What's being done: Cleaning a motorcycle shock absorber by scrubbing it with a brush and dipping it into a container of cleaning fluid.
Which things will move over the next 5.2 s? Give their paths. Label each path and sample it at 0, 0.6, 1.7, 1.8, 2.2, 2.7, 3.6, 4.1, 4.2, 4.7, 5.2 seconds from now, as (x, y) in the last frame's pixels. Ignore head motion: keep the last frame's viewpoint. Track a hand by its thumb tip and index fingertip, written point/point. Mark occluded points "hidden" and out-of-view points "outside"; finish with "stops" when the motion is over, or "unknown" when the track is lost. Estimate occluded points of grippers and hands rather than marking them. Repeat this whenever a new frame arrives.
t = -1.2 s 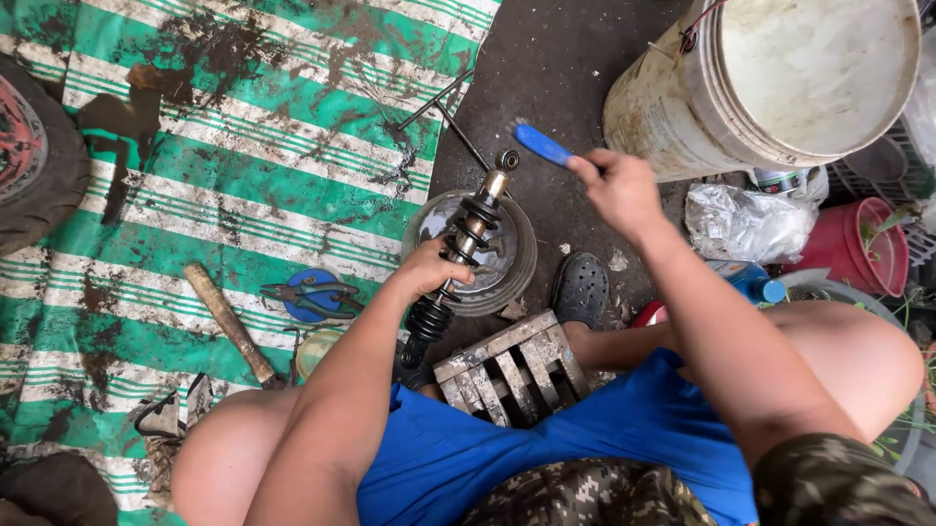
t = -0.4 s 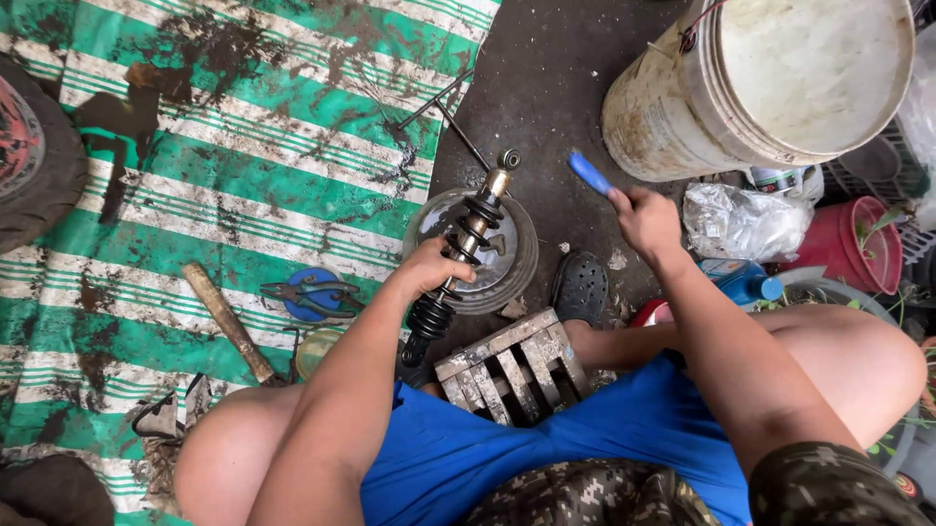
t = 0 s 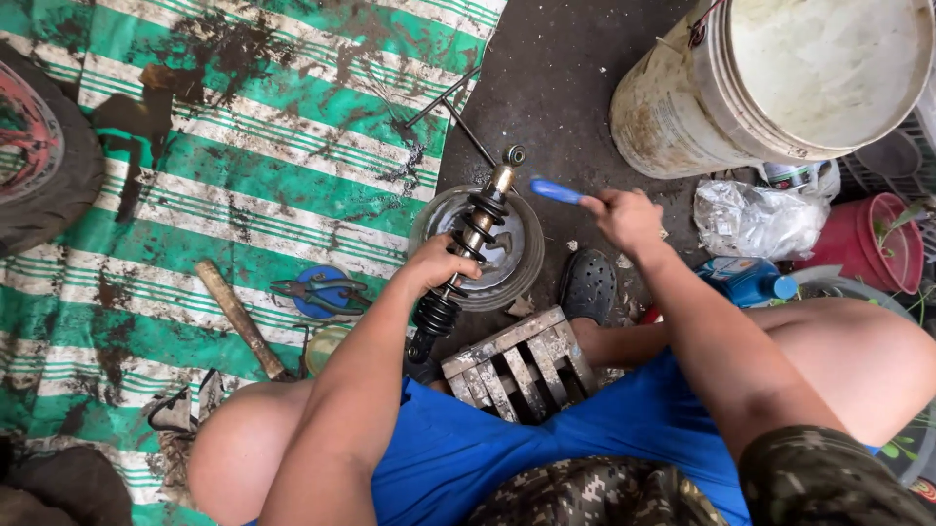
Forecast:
motorcycle shock absorber: (465, 254) (464, 257) (465, 256) (465, 253) (443, 214) (412, 210) (469, 247) stops
blue scrub brush: (573, 197) (551, 159) (621, 200) (627, 198) (545, 230) (482, 242) (564, 182) (591, 165) (577, 167) (526, 175) (502, 190)
left hand: (476, 277)/(468, 255) (476, 280)/(467, 262) (480, 276)/(467, 244) (494, 274)/(463, 234) (458, 250)/(443, 208) (435, 247)/(414, 204) (485, 269)/(470, 230) (482, 272)/(476, 237) stops
right hand: (583, 197)/(596, 215) (560, 164)/(577, 189) (622, 200)/(617, 244) (622, 204)/(622, 249) (578, 256)/(590, 256) (496, 243)/(502, 247) (581, 184)/(581, 188) (607, 169)/(618, 178) (590, 169)/(605, 179) (534, 173)/(562, 184) (509, 190)/(533, 185)

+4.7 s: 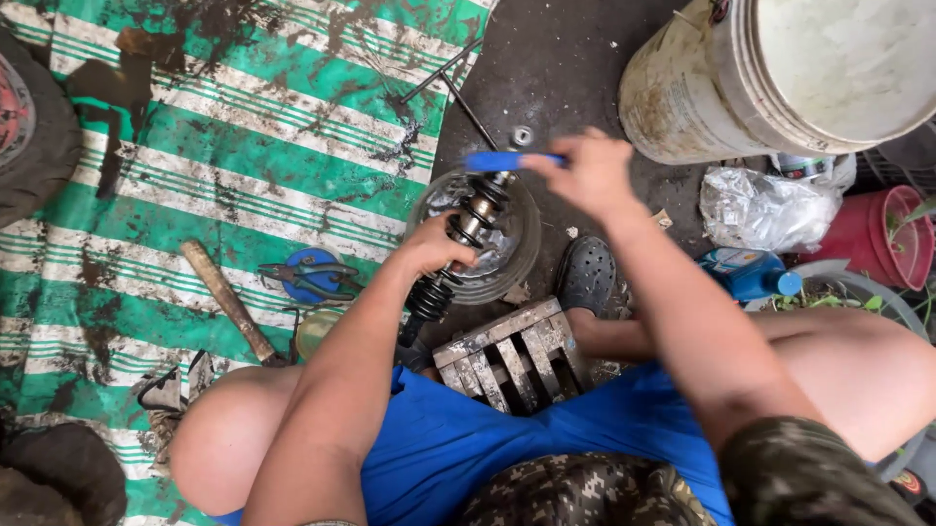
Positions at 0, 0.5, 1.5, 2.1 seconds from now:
blue scrub brush: (518, 162) (492, 178) (527, 170) (596, 170)
right hand: (525, 160)/(555, 173) (498, 177)/(524, 173) (531, 171)/(566, 178) (599, 170)/(623, 179)

